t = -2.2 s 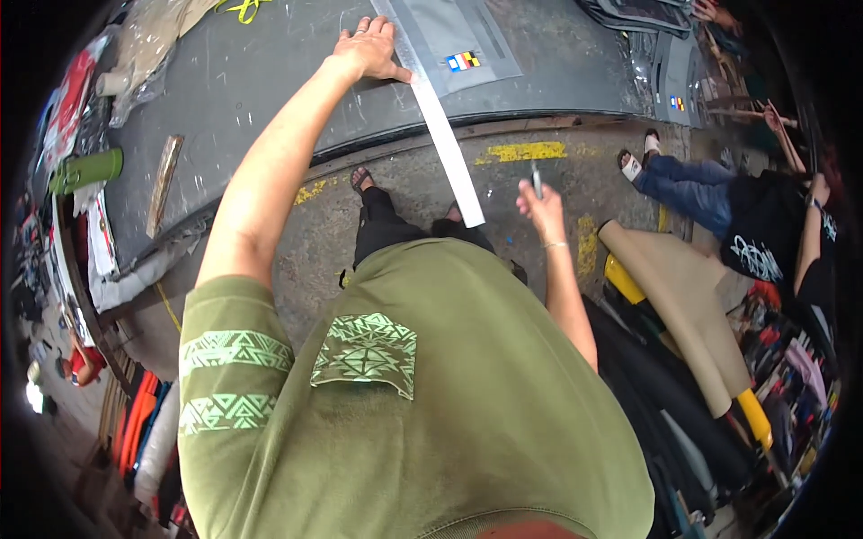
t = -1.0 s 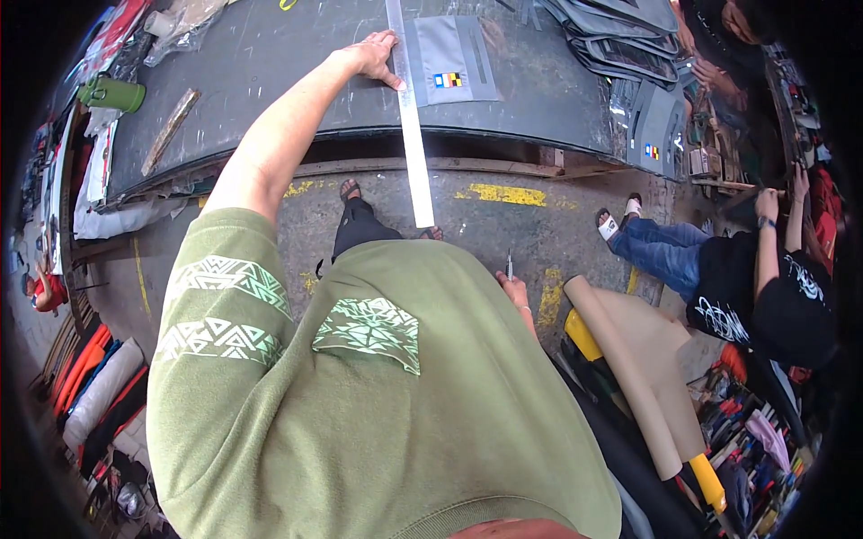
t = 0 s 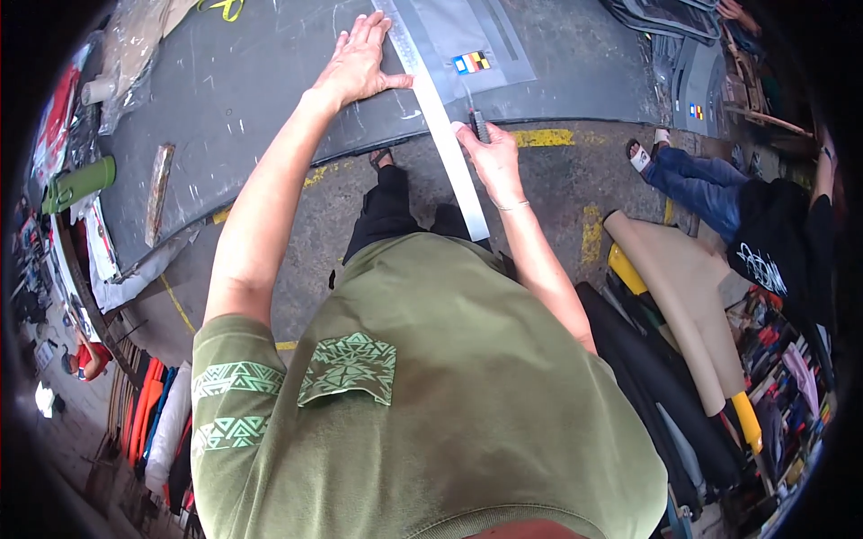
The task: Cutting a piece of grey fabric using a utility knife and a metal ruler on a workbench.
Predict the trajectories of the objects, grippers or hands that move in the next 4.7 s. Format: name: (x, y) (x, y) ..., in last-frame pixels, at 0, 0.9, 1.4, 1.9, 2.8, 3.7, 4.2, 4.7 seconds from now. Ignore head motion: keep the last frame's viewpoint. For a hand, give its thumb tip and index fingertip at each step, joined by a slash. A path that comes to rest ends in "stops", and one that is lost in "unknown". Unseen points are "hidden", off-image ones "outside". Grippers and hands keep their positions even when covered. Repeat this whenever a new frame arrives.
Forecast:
utility knife: (477, 121) (485, 128) (485, 129) (492, 131) (423, 37) (422, 35) (431, 56) (456, 110)
right hand: (460, 130)/(463, 135) (461, 131)/(462, 135) (462, 131)/(463, 136) (472, 131)/(477, 141) (436, 55)/(429, 21) (435, 53)/(436, 23) (446, 75)/(437, 42) (470, 132)/(462, 94)

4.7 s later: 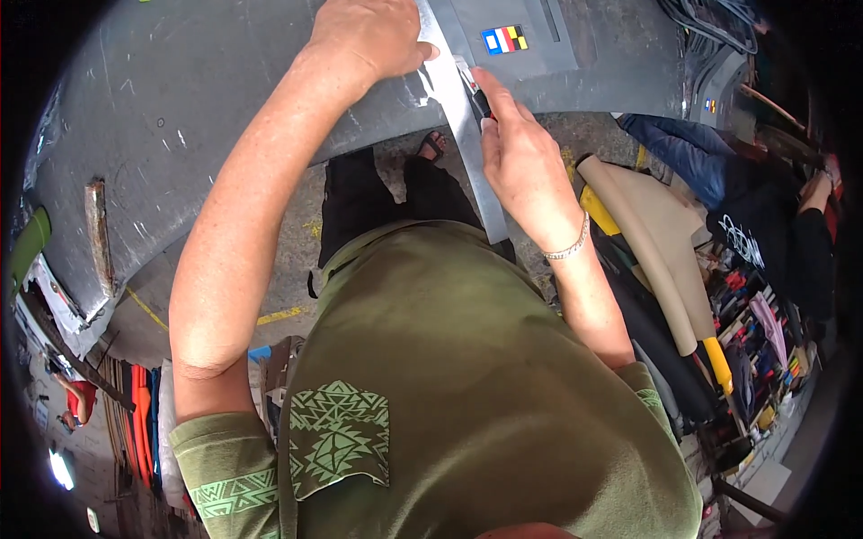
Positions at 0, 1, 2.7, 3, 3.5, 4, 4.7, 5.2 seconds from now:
long metal ruler: (444, 70) (440, 64) (441, 71) (441, 72) (438, 72) (438, 68) (432, 45) (437, 37)
utility knife: (479, 97) (596, 35) hidden hidden hidden hidden (686, 109) (529, 144)
right hand: (497, 127)/(487, 76) outside outside outside outside outside (689, 171)/(687, 142) (517, 144)/(524, 155)

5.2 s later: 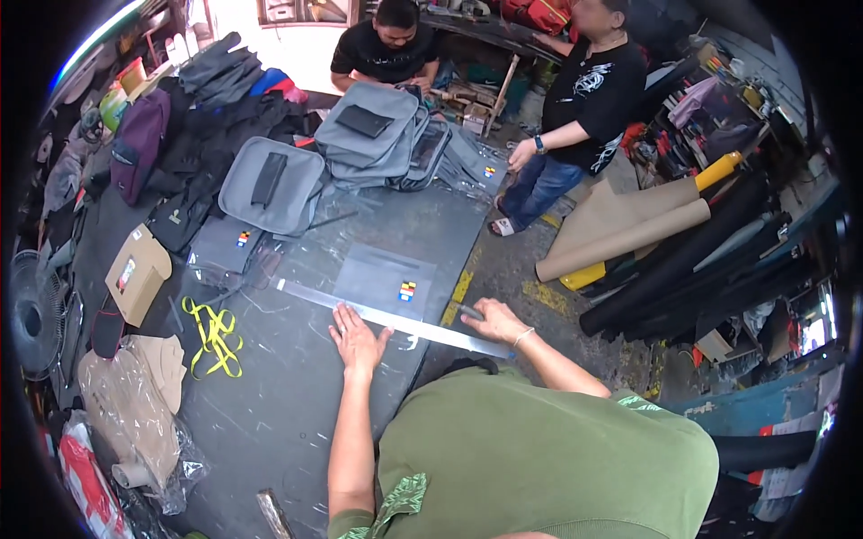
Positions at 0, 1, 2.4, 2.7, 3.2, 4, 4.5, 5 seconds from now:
long metal ruler: (391, 321) (418, 227) (382, 327) (387, 333) (387, 331) (390, 333) (388, 330) (397, 330)
utility knife: (472, 313) (515, 273) (446, 340) (437, 333) (476, 314) (474, 314) (455, 334) (464, 334)
left hand: (394, 330)/(349, 308) (416, 345)/(397, 334) (361, 339)/(339, 326) (378, 338)/(343, 324) (383, 334)/(345, 322) (386, 337)/(348, 322) (381, 330)/(347, 319) (388, 331)/(352, 319)
right hand: (467, 319)/(480, 319) (505, 276)/(511, 282) (442, 340)/(448, 341) (441, 341)/(440, 333) (472, 317)/(474, 313) (470, 320)/(477, 318) (457, 342)/(451, 338) (464, 341)/(456, 335)

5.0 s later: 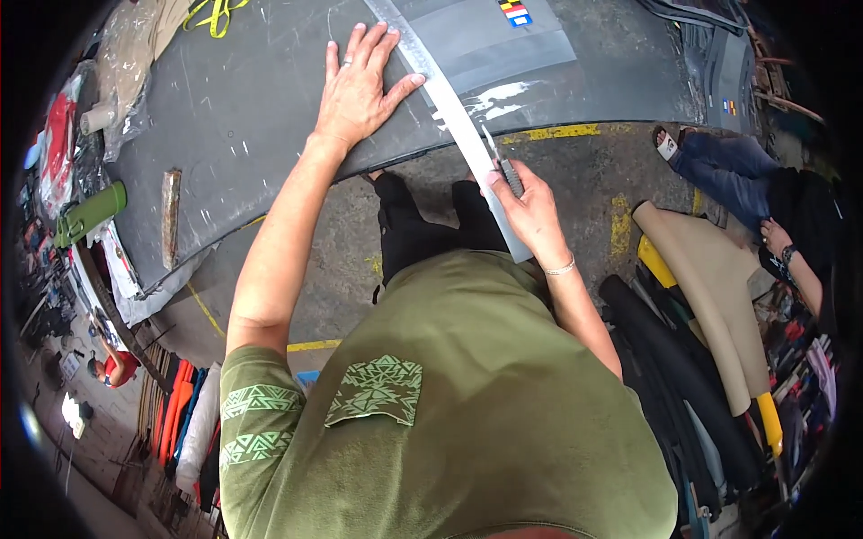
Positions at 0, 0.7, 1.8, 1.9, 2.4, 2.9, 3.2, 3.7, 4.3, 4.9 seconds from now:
utility knife: (506, 171) (501, 146) (501, 151) (502, 151) (506, 149) (505, 147) (500, 146) (505, 155) stops
right hand: (494, 178)/(499, 161) (471, 147)/(472, 153) (473, 149)/(472, 157) (472, 148)/(472, 156) (469, 145)/(469, 156) (475, 144)/(473, 154) (472, 144)/(472, 156) (476, 150)/(478, 162) stops

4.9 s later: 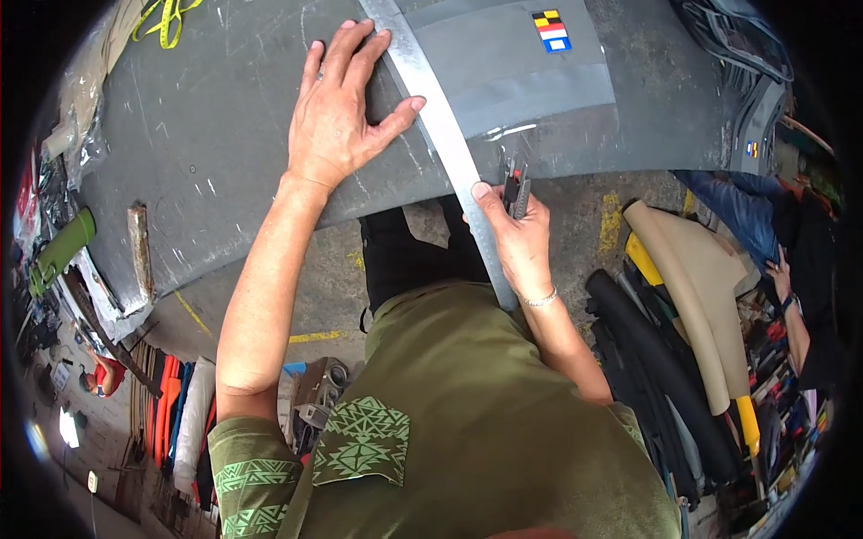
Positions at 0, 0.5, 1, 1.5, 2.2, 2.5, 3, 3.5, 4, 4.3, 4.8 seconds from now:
long metal ruler: (431, 105) (439, 116) (437, 106) (434, 104) (449, 127) (452, 133) (457, 143) (458, 146) stops
utility knife: (516, 193) (518, 192) (521, 192) (519, 190) (517, 184) (517, 182) (493, 164) (489, 163) (488, 157) (485, 155) (497, 151)
left hand: (427, 103)/(392, 36) (426, 120)/(384, 34) (411, 90)/(387, 32) (397, 79)/(397, 35) (444, 114)/(415, 34) (446, 110)/(415, 31) (444, 121)/(411, 40) stops
right hand: (481, 189)/(483, 200) (483, 188)/(482, 202) (484, 186)/(483, 197) (485, 185)/(484, 195) (485, 179)/(484, 192) (490, 184)/(498, 190) (509, 193)/(508, 144) (504, 188)/(495, 141) (511, 186)/(495, 136) (511, 185)/(493, 137) (523, 180)/(511, 124)

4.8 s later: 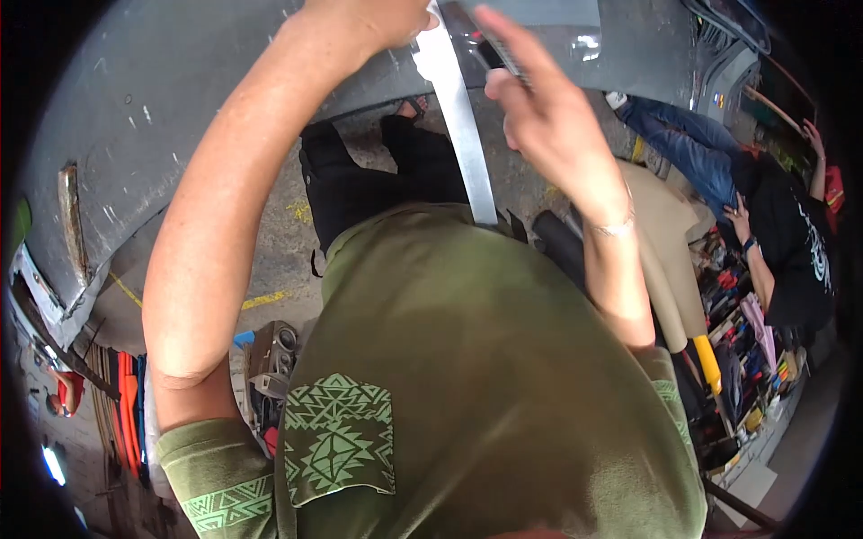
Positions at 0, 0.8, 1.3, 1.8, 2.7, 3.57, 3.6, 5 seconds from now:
long metal ruler: (440, 57) (447, 49) (437, 51) (437, 53) (436, 54) (436, 54) (434, 53) (407, 19)
utility knife: (488, 49) hidden hidden hidden hidden hidden hidden (480, 121)
left hand: (428, 16)/outside outside (425, 20)/outside (420, 15)/outside (423, 18)/outside (424, 24)/outside (422, 21)/outside (406, 15)/outside
right hand: (516, 78)/(505, 25) outside unknown

